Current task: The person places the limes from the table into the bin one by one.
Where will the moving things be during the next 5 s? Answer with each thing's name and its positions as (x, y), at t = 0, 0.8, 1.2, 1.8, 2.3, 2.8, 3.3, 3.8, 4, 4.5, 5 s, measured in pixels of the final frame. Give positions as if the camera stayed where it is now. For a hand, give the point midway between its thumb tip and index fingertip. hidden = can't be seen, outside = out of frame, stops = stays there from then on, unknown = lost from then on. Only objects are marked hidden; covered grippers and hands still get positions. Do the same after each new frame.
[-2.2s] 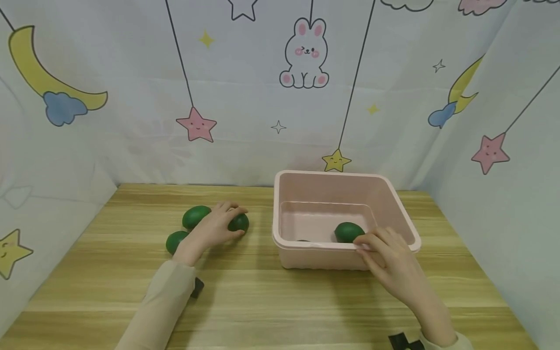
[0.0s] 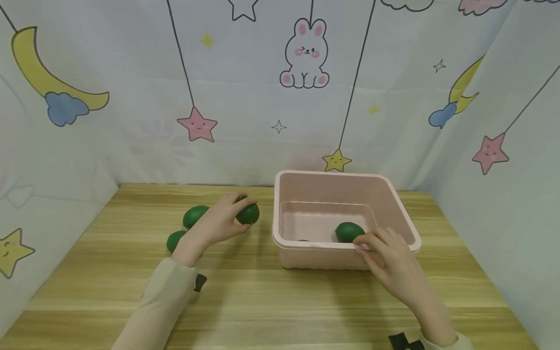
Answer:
green lime: (247, 212) (256, 204) (262, 198) (282, 197) (297, 207) (305, 212) (292, 216) stops
left hand: (250, 214) (259, 206) (265, 202) (286, 200) (301, 211) (308, 216) (307, 214) (299, 212) (292, 210) (265, 209) (242, 213)

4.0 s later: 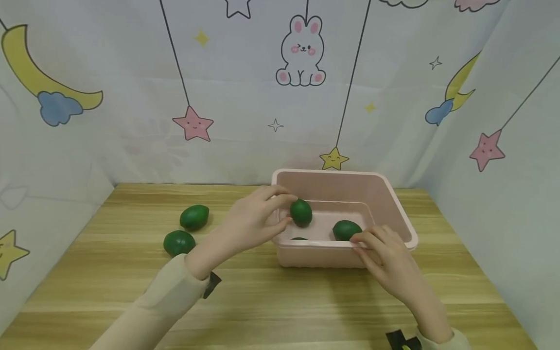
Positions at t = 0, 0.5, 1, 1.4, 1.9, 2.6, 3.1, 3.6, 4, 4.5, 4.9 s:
left hand: (288, 209) (261, 208) (238, 212) (221, 214) (209, 220) (195, 230) (189, 237) (189, 240) (188, 241) (190, 241) (193, 237)

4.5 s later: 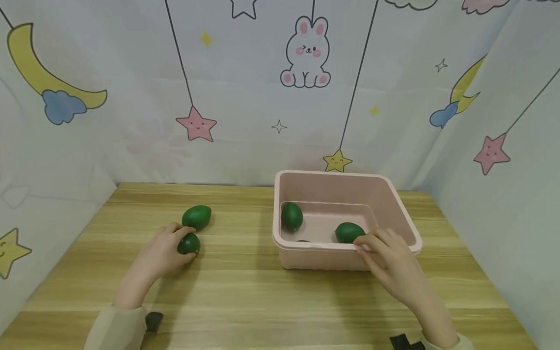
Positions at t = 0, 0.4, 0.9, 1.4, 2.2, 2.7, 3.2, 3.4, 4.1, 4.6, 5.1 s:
green lime: (187, 243) (191, 240) (201, 230) (209, 219) (227, 206) (241, 199) (263, 194) (273, 195) (302, 202) (315, 214) (321, 217)
left hand: (193, 241) (196, 238) (206, 228) (213, 218) (231, 206) (243, 199) (263, 193) (274, 194) (300, 204) (314, 215) (318, 218)

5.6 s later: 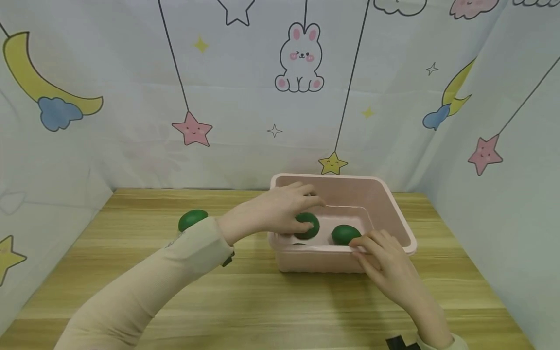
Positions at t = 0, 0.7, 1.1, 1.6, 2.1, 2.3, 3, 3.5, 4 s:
left hand: (312, 216) (307, 210) (297, 205) (278, 202) (259, 200) (252, 198) (230, 194) (219, 198) (211, 203)

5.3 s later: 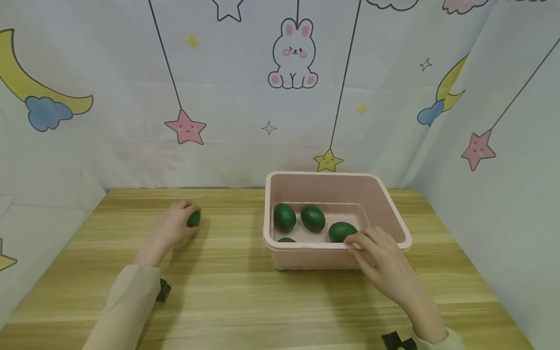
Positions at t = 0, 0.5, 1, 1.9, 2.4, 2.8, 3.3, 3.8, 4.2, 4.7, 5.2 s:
green lime: (190, 218) (189, 219) (190, 218) (193, 216) (200, 210) (204, 206) (209, 204) (217, 203) (224, 199) (238, 192) (260, 191)
left hand: (197, 217) (194, 217) (194, 216) (198, 215) (204, 209) (209, 205) (216, 205) (225, 202) (233, 198) (246, 192) (267, 192)

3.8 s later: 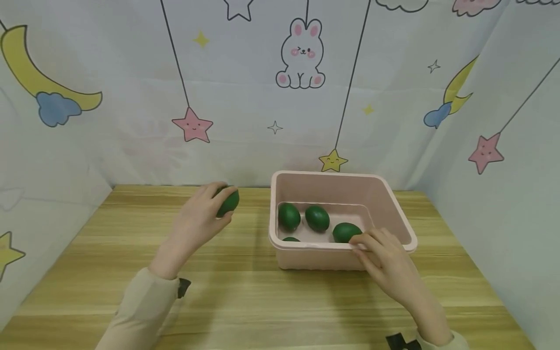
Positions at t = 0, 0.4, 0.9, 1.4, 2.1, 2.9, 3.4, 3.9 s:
green lime: (226, 200) (234, 197) (248, 189) (269, 189) (293, 199) (300, 206) (298, 236) (298, 236)
left hand: (231, 200) (239, 196) (253, 190) (274, 191) (296, 202) (304, 209) (306, 211) (300, 213)

